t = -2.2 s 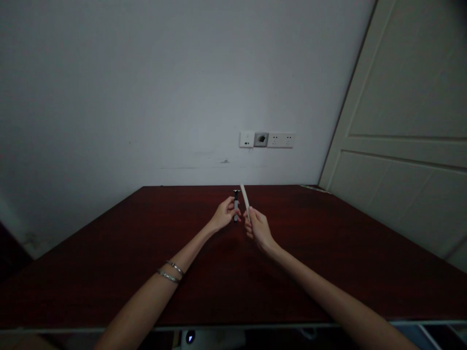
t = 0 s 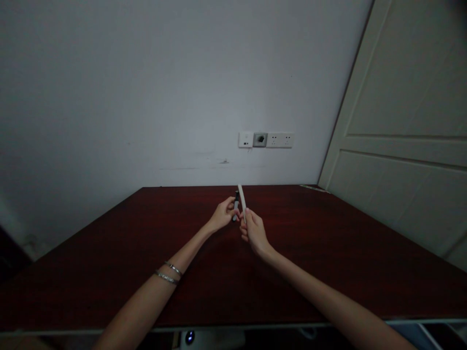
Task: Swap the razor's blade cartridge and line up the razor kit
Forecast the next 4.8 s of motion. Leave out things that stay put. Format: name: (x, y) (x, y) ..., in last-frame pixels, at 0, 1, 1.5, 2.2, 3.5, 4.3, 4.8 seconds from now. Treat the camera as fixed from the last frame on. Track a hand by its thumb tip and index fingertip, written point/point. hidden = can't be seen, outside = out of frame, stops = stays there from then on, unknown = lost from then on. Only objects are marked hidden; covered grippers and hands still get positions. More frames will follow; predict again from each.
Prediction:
gray and black razor handle: (236, 205) (233, 207) (235, 206) (234, 204) (225, 213) stops
left hand: (239, 212)/(238, 204) (238, 212)/(237, 204) (239, 212)/(238, 205) (238, 210)/(237, 203) (223, 211)/(229, 205) (225, 213)/(231, 207) (226, 215)/(232, 208)
right hand: (244, 212)/(240, 222) (244, 212)/(240, 222) (245, 209)/(242, 219) (245, 209)/(241, 219) (247, 205)/(250, 214) stops

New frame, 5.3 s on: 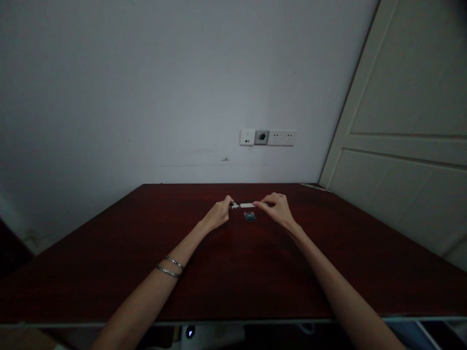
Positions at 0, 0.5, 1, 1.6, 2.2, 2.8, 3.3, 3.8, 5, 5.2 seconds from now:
white toothbrush: (254, 204) (247, 208) (251, 207) (249, 207) (253, 209) (255, 207) (259, 199) (259, 195) (253, 208) (250, 217)
left hand: (231, 211)/(236, 204) (234, 212)/(238, 206) (232, 213)/(237, 207) (231, 212)/(237, 206) (233, 212)/(237, 206) (235, 212)/(238, 206) (241, 215)/(240, 208) (245, 216)/(243, 210) (244, 209)/(244, 201) (244, 208)/(244, 200)
right hand: (253, 203)/(257, 208) (252, 206)/(257, 210) (252, 205)/(257, 209) (253, 206)/(257, 210) (254, 208)/(259, 211) (257, 205)/(261, 209) (262, 197)/(264, 202) (260, 194)/(262, 200) (251, 199)/(249, 208) (249, 204)/(247, 215)

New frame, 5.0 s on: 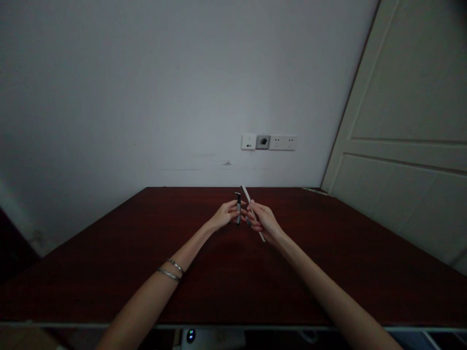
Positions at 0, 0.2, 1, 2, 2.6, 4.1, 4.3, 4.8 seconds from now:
white toothbrush: (253, 212) (250, 221) (250, 216) (246, 218) (244, 220) (247, 213) stops

